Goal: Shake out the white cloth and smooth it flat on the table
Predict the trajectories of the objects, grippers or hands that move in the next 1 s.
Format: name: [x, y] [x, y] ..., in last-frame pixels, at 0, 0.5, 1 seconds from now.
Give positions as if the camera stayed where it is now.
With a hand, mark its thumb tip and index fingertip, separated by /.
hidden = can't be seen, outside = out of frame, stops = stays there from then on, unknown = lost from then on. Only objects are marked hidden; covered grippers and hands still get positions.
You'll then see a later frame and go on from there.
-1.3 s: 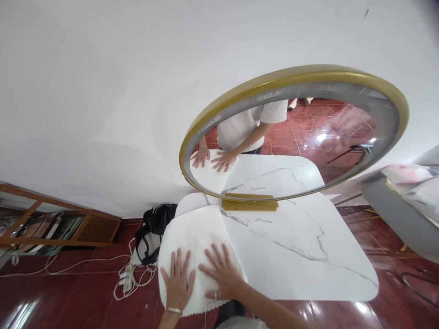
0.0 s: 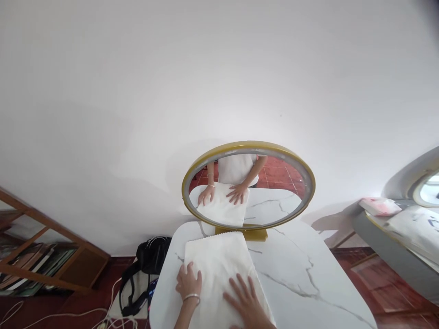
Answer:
white cloth: [219, 277] [249, 266] [234, 190]
left hand: [196, 271]/[194, 264] [237, 247]/[247, 241] [232, 152]/[241, 137]
right hand: [231, 328]/[224, 296] [244, 307]/[244, 281] [244, 212]/[259, 191]

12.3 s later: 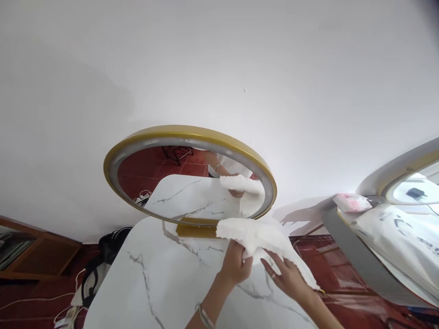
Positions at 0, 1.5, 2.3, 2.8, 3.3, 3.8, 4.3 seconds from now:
white cloth: [266, 243] outside [260, 322] [270, 291] outside [262, 281] [255, 277]
left hand: [247, 255]/[252, 247] outside [204, 314]/[194, 326] [184, 287]/[188, 288] [186, 319]/[203, 326] [226, 246]/[234, 234] [243, 243]/[238, 226]
right hand: [267, 262]/[268, 250] outside/[267, 320] [293, 289]/[294, 284] [360, 287]/[369, 280] outside [282, 238]/[283, 234] [250, 241]/[251, 228]

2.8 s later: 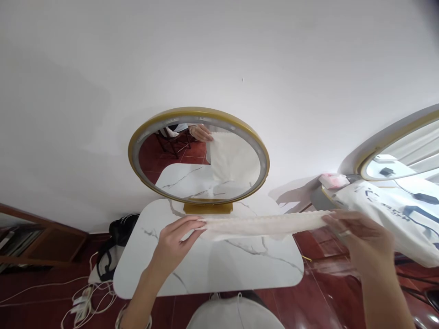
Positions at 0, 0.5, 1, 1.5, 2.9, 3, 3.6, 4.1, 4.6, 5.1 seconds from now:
white cloth: [264, 226] [273, 271] [258, 242] [253, 242] [258, 223] [257, 222] [258, 243] [260, 224] [257, 246] [244, 245]
left hand: [201, 229]/[205, 228] [205, 246]/[218, 249] [228, 218]/[234, 209] [242, 217]/[237, 205] unknown
right hand: [325, 217]/[331, 215] [357, 244]/[366, 244] [274, 207]/[276, 206] [247, 216]/[249, 206] [260, 200]/[262, 193] [263, 202]/[266, 195] [271, 261]/[276, 243] [271, 236]/[275, 223] [268, 263]/[273, 247] [242, 275]/[238, 255]

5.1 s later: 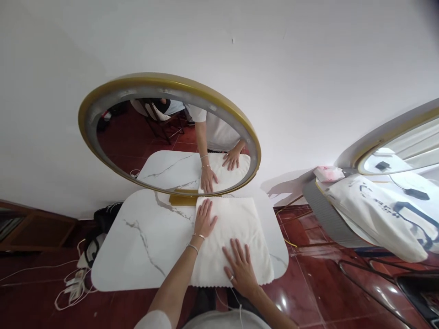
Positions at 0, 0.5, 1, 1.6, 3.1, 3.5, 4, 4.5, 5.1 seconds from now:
white cloth: [230, 239] [199, 241] [212, 243] [188, 245] [143, 246] [153, 247] [137, 252] [172, 245] [167, 248]
left hand: [216, 217]/[212, 202] [187, 218]/[185, 204] [215, 219]/[212, 205] [190, 220]/[187, 206] [139, 225]/[133, 217] [154, 229]/[150, 217] [116, 252]/[113, 240] [160, 244]/[159, 232] [153, 248]/[153, 235]
right hand: [226, 268]/[222, 250] [199, 268]/[194, 249] [221, 247]/[219, 231] [200, 230]/[202, 214] [149, 242]/[147, 232] [153, 256]/[156, 236] [120, 282]/[122, 253] [168, 269]/[167, 245] [161, 277]/[162, 250]

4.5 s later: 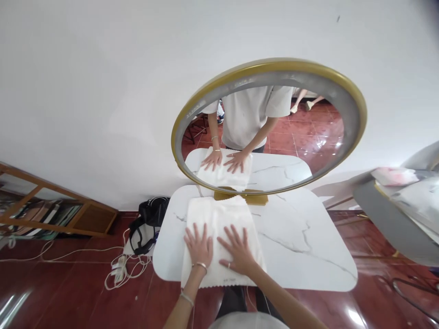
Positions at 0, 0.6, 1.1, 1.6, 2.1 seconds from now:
white cloth: [221, 239] [216, 242] [232, 245] [259, 235] [255, 237]
left hand: [208, 238]/[205, 225] [202, 241]/[200, 228] [215, 244]/[212, 230] [235, 217]/[233, 208] [260, 230]/[290, 226]
right hand: [220, 263]/[217, 239] [215, 269]/[213, 244] [228, 273]/[226, 248] [255, 265]/[253, 248] [243, 245]/[261, 226]

